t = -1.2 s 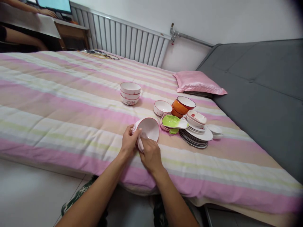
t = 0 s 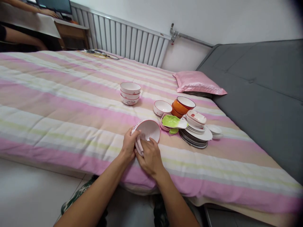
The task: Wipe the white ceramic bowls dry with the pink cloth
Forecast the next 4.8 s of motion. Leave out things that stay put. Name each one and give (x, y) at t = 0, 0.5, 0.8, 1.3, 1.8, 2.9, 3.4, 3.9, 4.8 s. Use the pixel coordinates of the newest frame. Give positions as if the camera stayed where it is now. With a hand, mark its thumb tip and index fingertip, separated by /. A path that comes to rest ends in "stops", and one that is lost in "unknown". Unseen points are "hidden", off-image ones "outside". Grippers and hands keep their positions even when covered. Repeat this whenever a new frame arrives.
white ceramic bowl with red pattern: (147, 134) (146, 133) (147, 133) (148, 133) (148, 134) (148, 134) (147, 136) (143, 132) (132, 131)
pink cloth: (140, 144) (143, 139) (146, 136) (144, 141) (144, 142) (147, 142) (158, 140) (169, 138) (140, 207)
left hand: (142, 131)/(142, 128) (143, 131)/(142, 128) (143, 132)/(142, 127) (143, 132)/(142, 127) (144, 130)/(142, 127) (146, 131)/(142, 127) (144, 130)/(142, 127) (134, 126)/(135, 124) (123, 126)/(125, 123)
right hand: (136, 150)/(135, 143) (141, 144)/(140, 136) (144, 138)/(146, 130) (142, 137)/(138, 130) (146, 145)/(142, 144) (149, 144)/(144, 142) unknown

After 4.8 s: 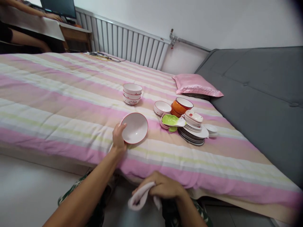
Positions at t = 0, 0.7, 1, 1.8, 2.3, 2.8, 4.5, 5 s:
white ceramic bowl with red pattern: (134, 128) (147, 135) (149, 136) (154, 138) (150, 136) (147, 136) (145, 135) (143, 134)
pink cloth: (142, 196) (148, 135) (148, 134) (163, 128) (147, 134) (142, 135) hidden (156, 133)
left hand: (126, 123)/(128, 120) (154, 143)/(145, 125) (153, 143)/(145, 126) (153, 149)/(152, 128) (150, 142)/(149, 128) (148, 138)/(147, 126) (145, 143)/(145, 126) (141, 139)/(141, 124)
right hand: (147, 195)/(136, 199) (150, 143)/(142, 131) (142, 139)/(144, 127) (163, 124)/(159, 121) (145, 136)/(144, 128) (136, 139)/(136, 130) unknown

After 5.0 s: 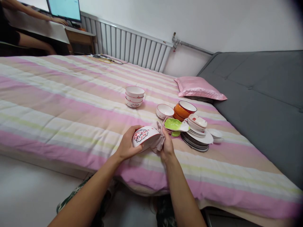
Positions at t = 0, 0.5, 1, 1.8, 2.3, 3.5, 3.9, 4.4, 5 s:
white ceramic bowl with red pattern: (146, 138) (142, 138) (154, 138) (146, 142) stops
pink cloth: (159, 137) (156, 138) (152, 138) (144, 139) (154, 131) (144, 137) (143, 142) (142, 142) (158, 134)
left hand: (143, 144)/(143, 128) (141, 140)/(140, 127) (156, 147)/(151, 129) (149, 148)/(143, 127) (148, 150)/(146, 128) (146, 150)/(143, 126) (149, 152)/(144, 127) stops

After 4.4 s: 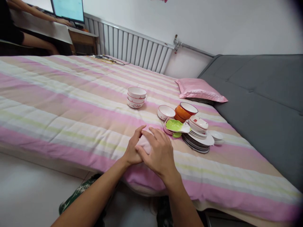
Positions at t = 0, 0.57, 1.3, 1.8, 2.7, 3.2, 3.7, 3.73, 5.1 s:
pink cloth: (144, 142) (160, 135) (163, 141) (163, 136) (156, 146) (160, 142) stops
left hand: (151, 150)/(145, 127) (151, 150)/(147, 126) (149, 149)/(146, 126) (145, 149)/(145, 126) (153, 152)/(153, 137) (149, 151)/(153, 136) stops
right hand: (138, 146)/(143, 131) (155, 135)/(153, 128) (157, 141)/(156, 131) (156, 139)/(155, 129) (155, 157)/(148, 138) (163, 152)/(154, 143) (157, 145)/(151, 132) (159, 146)/(151, 133) (152, 138)/(150, 134)

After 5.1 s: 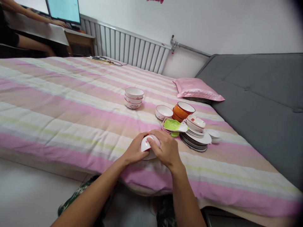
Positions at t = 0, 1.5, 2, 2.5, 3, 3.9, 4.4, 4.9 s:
pink cloth: (155, 141) (166, 143) (159, 144) (172, 150) (155, 141) (163, 142) (162, 140) (162, 138)
right hand: (149, 138)/(148, 134) (167, 146)/(159, 130) (148, 149)/(148, 133) (133, 148)/(138, 137) (145, 140)/(145, 134) (165, 139)/(158, 128) (158, 142)/(153, 130) (157, 143)/(153, 130)

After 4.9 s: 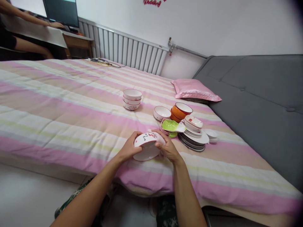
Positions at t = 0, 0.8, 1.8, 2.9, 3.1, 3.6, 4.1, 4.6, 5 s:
pink cloth: (160, 139) (159, 138) (151, 142) (157, 141) (152, 146) (151, 147) (161, 142) (163, 140) (163, 140)
left hand: (142, 148)/(144, 135) (142, 152)/(143, 135) (145, 151)/(147, 136) (143, 155)/(145, 136) (144, 156)/(146, 137) (144, 156)/(147, 137) (144, 155)/(146, 136) stops
right hand: (155, 144)/(151, 131) (160, 145)/(150, 130) (156, 146)/(145, 132) (156, 148)/(148, 133) (154, 153)/(144, 136) (154, 153)/(142, 138) (157, 149)/(150, 134) (154, 146)/(152, 133) (154, 142)/(151, 132)

